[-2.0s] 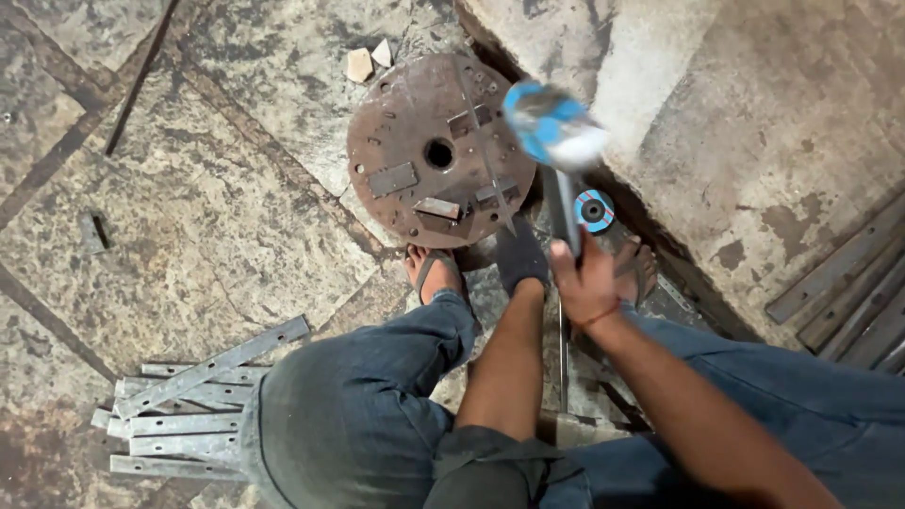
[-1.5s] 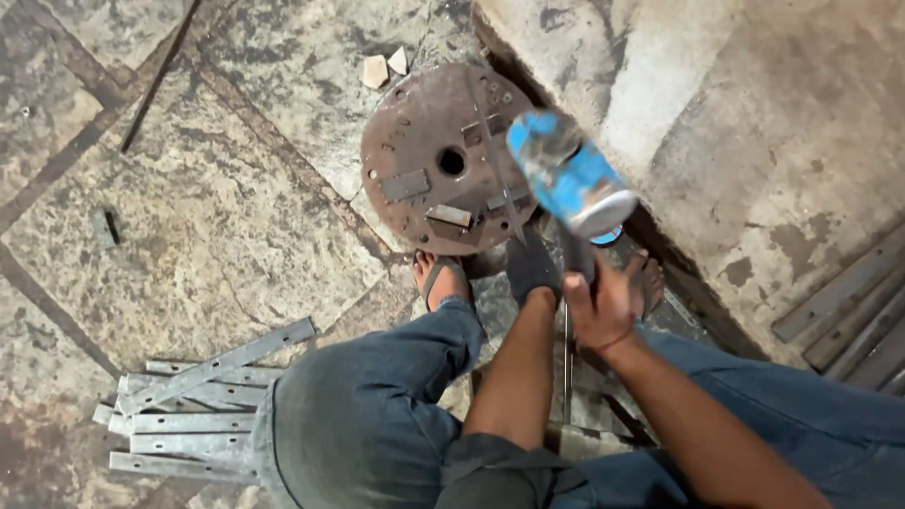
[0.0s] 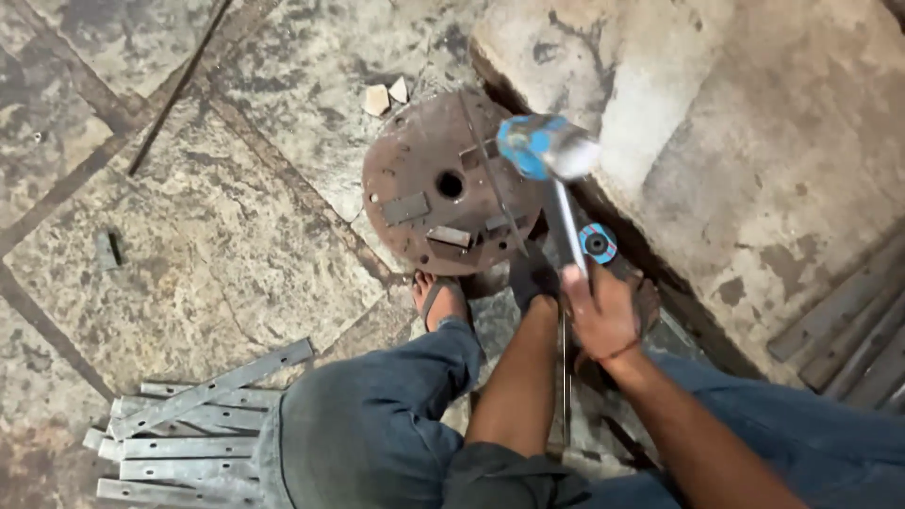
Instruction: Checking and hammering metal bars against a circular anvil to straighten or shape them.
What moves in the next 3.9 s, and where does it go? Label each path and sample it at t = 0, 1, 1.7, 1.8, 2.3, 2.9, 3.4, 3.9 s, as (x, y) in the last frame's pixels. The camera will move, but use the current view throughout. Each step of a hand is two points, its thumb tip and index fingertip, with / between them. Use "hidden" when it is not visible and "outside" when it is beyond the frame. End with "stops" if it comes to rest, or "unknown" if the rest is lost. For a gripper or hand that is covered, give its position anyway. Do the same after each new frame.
blue-headed hammer: (561, 198) (540, 214) (569, 167) (577, 165) (634, 164) (786, 175) stops
flat metal bar with holes: (496, 184) (497, 187) (502, 181) (505, 169) (519, 169) (620, 149) (686, 169) (717, 138)
long shiny square steel rod: (566, 353) (566, 353) (566, 353) (566, 353) (566, 353) (566, 353) (623, 326) (630, 269)
left hand: (532, 233)/(540, 245) (527, 224)/(528, 241) (543, 239)/(551, 259) (553, 241)/(552, 262) (549, 237)/(543, 252) (641, 237)/(608, 234) (593, 304)/(565, 297) (582, 260)/(565, 250)
right hand: (567, 266)/(565, 270) (555, 257)/(561, 267) (566, 232)/(567, 250) (568, 234)/(571, 240) (609, 209)/(625, 221) (655, 185)/(672, 175) (681, 192)/(683, 197) (713, 164)/(711, 173)

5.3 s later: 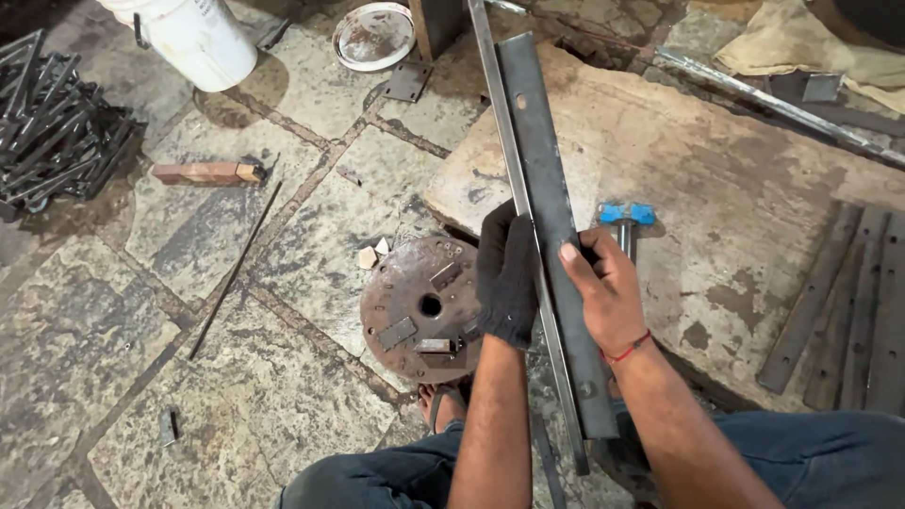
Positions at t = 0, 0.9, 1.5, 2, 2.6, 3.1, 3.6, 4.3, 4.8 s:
flat metal bar with holes: (556, 238) (585, 244) (571, 228) (557, 223) (571, 234) (576, 224) (583, 226) (593, 285) (587, 293)
long shiny square steel rod: (526, 226) (514, 239) (548, 199) (531, 209) (537, 227) (538, 219) (541, 225) (566, 337) (558, 402)
left hand: (523, 223)/(525, 206) (505, 215)/(509, 200) (554, 225)/(538, 195) (542, 218)/(531, 188) (554, 216)/(542, 190) (558, 216)/(547, 186) (560, 216)/(550, 187) (561, 310)/(548, 304) (556, 378)/(540, 386)
right hand: (565, 249)/(567, 257) (584, 234)/(557, 227) (573, 234)/(565, 233) (563, 248)/(553, 233) (572, 249)/(562, 232) (578, 245)/(567, 229) (585, 243)/(575, 236) (581, 271)/(593, 277) (573, 278)/(588, 287)

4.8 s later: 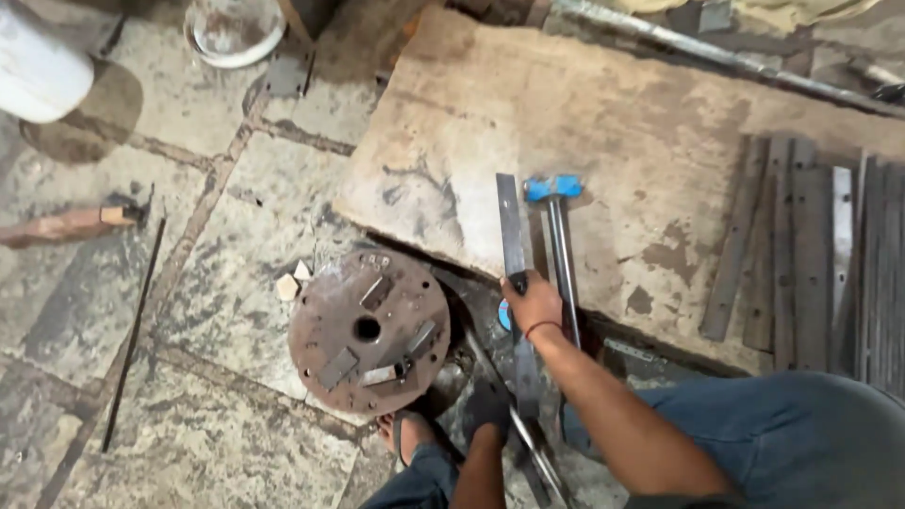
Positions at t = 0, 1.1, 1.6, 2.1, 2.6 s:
blue-headed hammer: (560, 247) (533, 223) (520, 171) (506, 202) (515, 219)
flat metal bar with holes: (518, 290) (506, 256) (511, 241) (506, 242) (505, 231)
left hand: (506, 379)/(493, 388) (502, 311)/(510, 329) (505, 291)/(492, 303) (503, 280)/(489, 303) (505, 274)/(490, 296)
right hand: (501, 279)/(519, 282) (541, 261)/(551, 276) (529, 189)/(542, 210) (522, 227)/(542, 248) (534, 259)/(544, 283)

